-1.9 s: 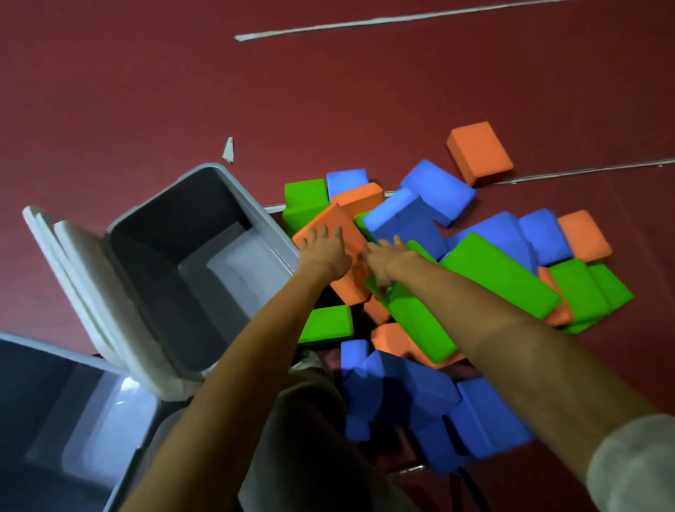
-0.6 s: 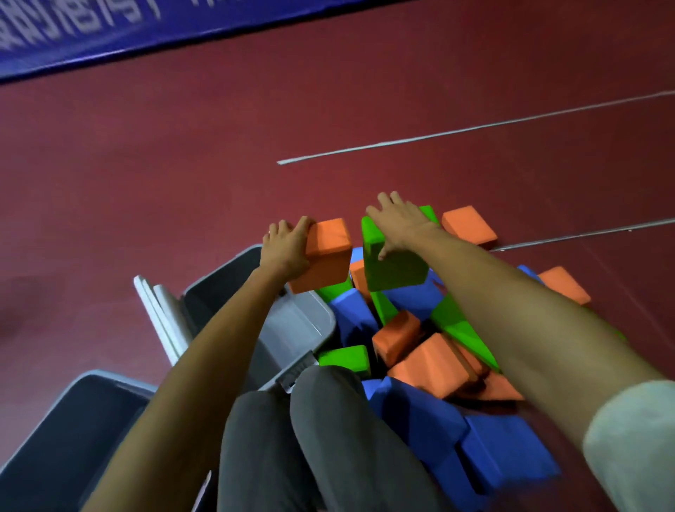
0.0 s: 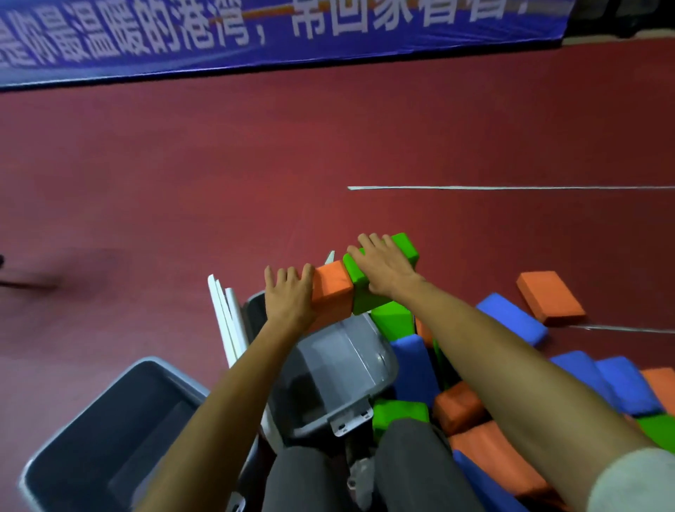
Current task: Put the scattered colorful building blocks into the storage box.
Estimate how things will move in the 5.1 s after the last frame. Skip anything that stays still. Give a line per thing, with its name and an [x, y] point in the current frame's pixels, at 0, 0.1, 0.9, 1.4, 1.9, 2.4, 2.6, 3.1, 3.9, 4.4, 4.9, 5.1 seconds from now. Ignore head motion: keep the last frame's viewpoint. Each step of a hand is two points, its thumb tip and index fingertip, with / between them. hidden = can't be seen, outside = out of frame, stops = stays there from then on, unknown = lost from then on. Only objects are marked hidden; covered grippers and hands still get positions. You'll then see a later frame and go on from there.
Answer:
orange foam block: [323, 296] [311, 296] [274, 305] [271, 300] [283, 309] [283, 318] [283, 319] [285, 319] [283, 325] stops
green foam block: [380, 274] [362, 274] [314, 283] [311, 280] [324, 295] [319, 305] stops
left hand: [312, 310]/[308, 268] [298, 311]/[294, 274] [260, 303]/[257, 289] [256, 297]/[255, 284] [273, 308]/[273, 289] [271, 316]/[269, 301] [267, 315]/[268, 306] [282, 332]/[270, 301] [348, 312]/[344, 284] [445, 360]/[436, 338] [502, 465]/[490, 422] [490, 494]/[483, 446]
right hand: [376, 289]/[355, 250] [360, 287]/[339, 252] [290, 286]/[285, 264] [294, 284]/[284, 260] [313, 304]/[301, 278] [311, 310]/[297, 287] [311, 314]/[299, 284] [316, 319]/[304, 285] [356, 310]/[353, 285] [448, 374]/[444, 342] [498, 472]/[498, 426] [501, 503]/[501, 462]

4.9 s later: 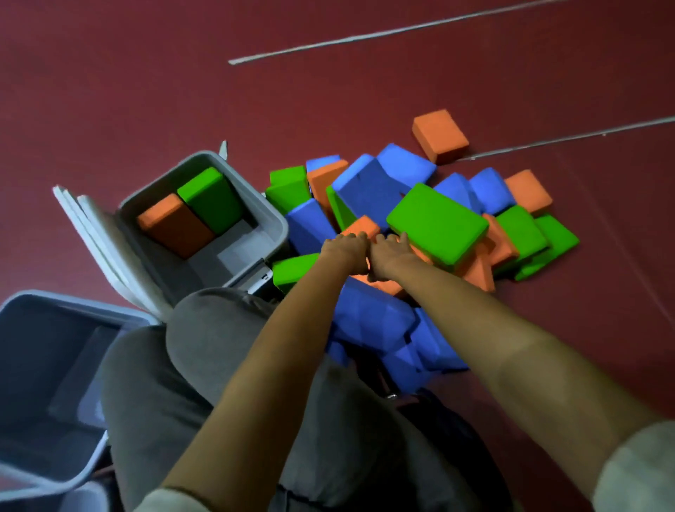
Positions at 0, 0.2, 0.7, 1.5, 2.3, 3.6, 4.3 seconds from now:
blue foam block: [373, 315] [373, 315] [358, 319] [370, 319] [375, 322] [258, 258] [151, 225]
blue foam block: [438, 343] [438, 343] [438, 343] [466, 328] [472, 333] [318, 229] [175, 175]
left hand: [368, 271]/[360, 242] [365, 297]/[360, 265] [353, 297]/[350, 282] [367, 322]/[375, 291] [384, 332]/[384, 296] [296, 255]/[278, 191] [175, 214]/[148, 167]
right hand: [367, 278]/[368, 244] [375, 301]/[377, 273] [400, 347]/[404, 307] [424, 342]/[425, 313] [432, 346]/[439, 325] [343, 213]/[328, 185] [216, 174]/[195, 161]

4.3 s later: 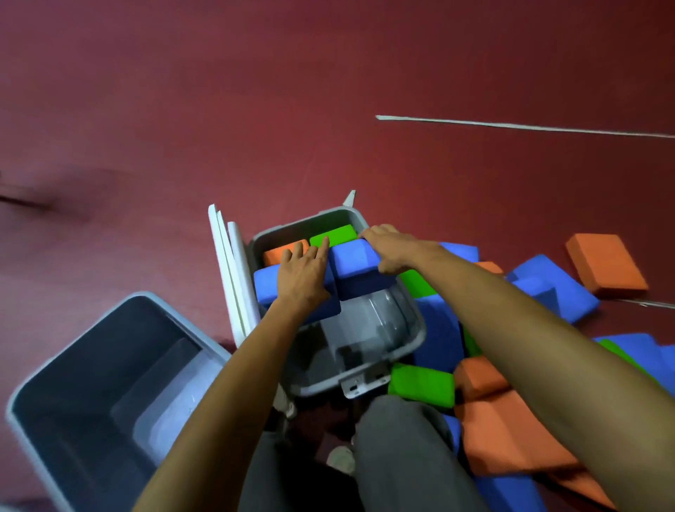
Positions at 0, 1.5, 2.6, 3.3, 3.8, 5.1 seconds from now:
blue foam block: [295, 290] [294, 293] [289, 277] stops
blue foam block: [361, 267] [347, 271] [335, 265] stops
green foam block: [422, 385] [422, 385] [422, 385] [422, 385] [418, 387] [460, 362]
orange foam block: [481, 377] [481, 377] [481, 377] [481, 377] [486, 373] [535, 340]
left hand: [328, 292]/[321, 236] [335, 283]/[321, 249] [485, 340]/[483, 301] [477, 399]/[479, 373] [437, 402]/[440, 367] [481, 377]/[471, 319]
right hand: [385, 264]/[363, 240] [355, 284]/[351, 249] [491, 347]/[489, 302] [512, 405]/[505, 373] [487, 371]/[475, 347] [517, 333]/[505, 314]

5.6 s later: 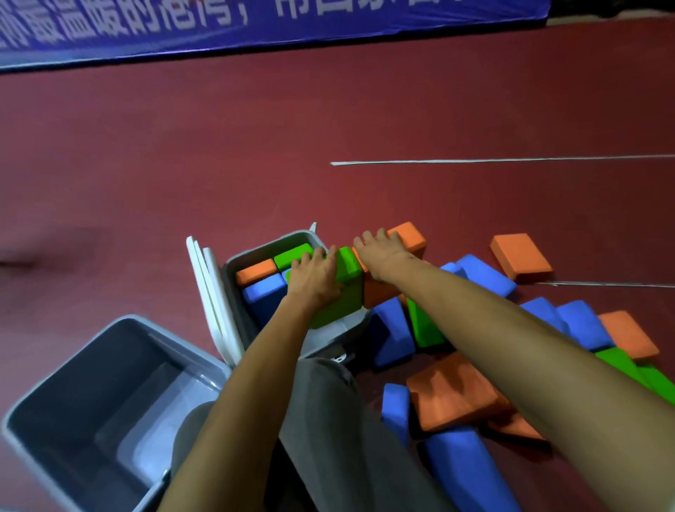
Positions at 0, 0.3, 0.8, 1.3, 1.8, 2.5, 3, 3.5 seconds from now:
green foam block: [329, 287] [286, 279] [250, 279] [257, 282] [254, 282] [270, 287] [271, 300] [273, 306]
orange foam block: [390, 262] [348, 254] [304, 265] [306, 261] [295, 257] [310, 271] [309, 281] [308, 294]
left hand: [342, 289]/[332, 247] [301, 286]/[290, 248] [261, 292]/[252, 265] [266, 285]/[257, 260] [263, 285]/[252, 259] [276, 295]/[273, 269] [276, 305]/[272, 280] [277, 312]/[273, 290]
right hand: [372, 259]/[361, 238] [336, 263]/[319, 233] [297, 275]/[279, 250] [280, 247]/[277, 242] [288, 258]/[266, 240] [308, 272]/[290, 255] [308, 282]/[289, 265] [309, 297]/[298, 268]

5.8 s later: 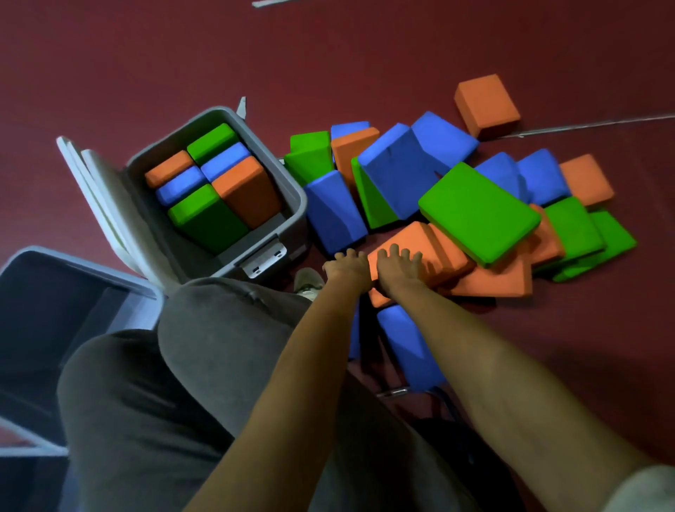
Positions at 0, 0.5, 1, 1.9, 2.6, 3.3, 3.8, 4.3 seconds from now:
blue foam block: [354, 329] [350, 328] [346, 326] [328, 225] [185, 190] [204, 212] [215, 221] [221, 229]
orange foam block: [406, 262] [397, 268] [389, 275] [404, 194] [274, 147] [262, 184] [268, 194] [265, 201]
left hand: [368, 279]/[357, 257] [365, 269]/[359, 247] [357, 283]/[346, 266] [307, 218]/[304, 190] [158, 208]/[148, 161] [177, 226]/[169, 189] [193, 219]/[186, 195] [214, 237]/[188, 200]

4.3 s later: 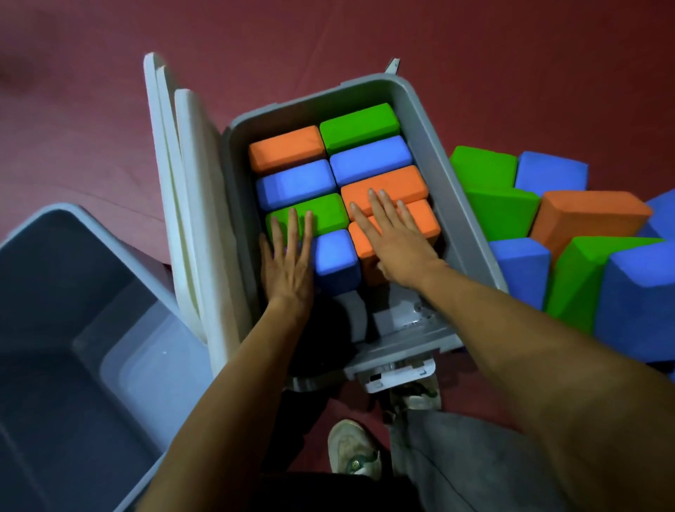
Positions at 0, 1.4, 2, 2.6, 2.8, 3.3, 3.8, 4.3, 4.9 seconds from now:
orange foam block: [393, 236] [379, 240] stops
blue foam block: [519, 272] [519, 272] [519, 272] [500, 346] [500, 348] [504, 343] [507, 331] [532, 319] [668, 298]
blue foam block: [636, 299] [636, 299] [636, 299] [653, 304] [645, 307] [645, 311] [652, 313] outside outside
left hand: [315, 278]/[300, 217] [565, 329]/[581, 208] [584, 312]/[598, 242] [539, 424]/[560, 351] [544, 420]/[566, 367] [549, 400]/[580, 363] [573, 398]/[584, 345] [542, 352]/[595, 292] outside
right hand: [388, 260]/[359, 203] [578, 340]/[568, 247] outside/[661, 243] [642, 273]/[619, 251] [626, 285]/[605, 261] [624, 299]/[601, 265] [642, 297]/[615, 266] outside/[670, 270] outside

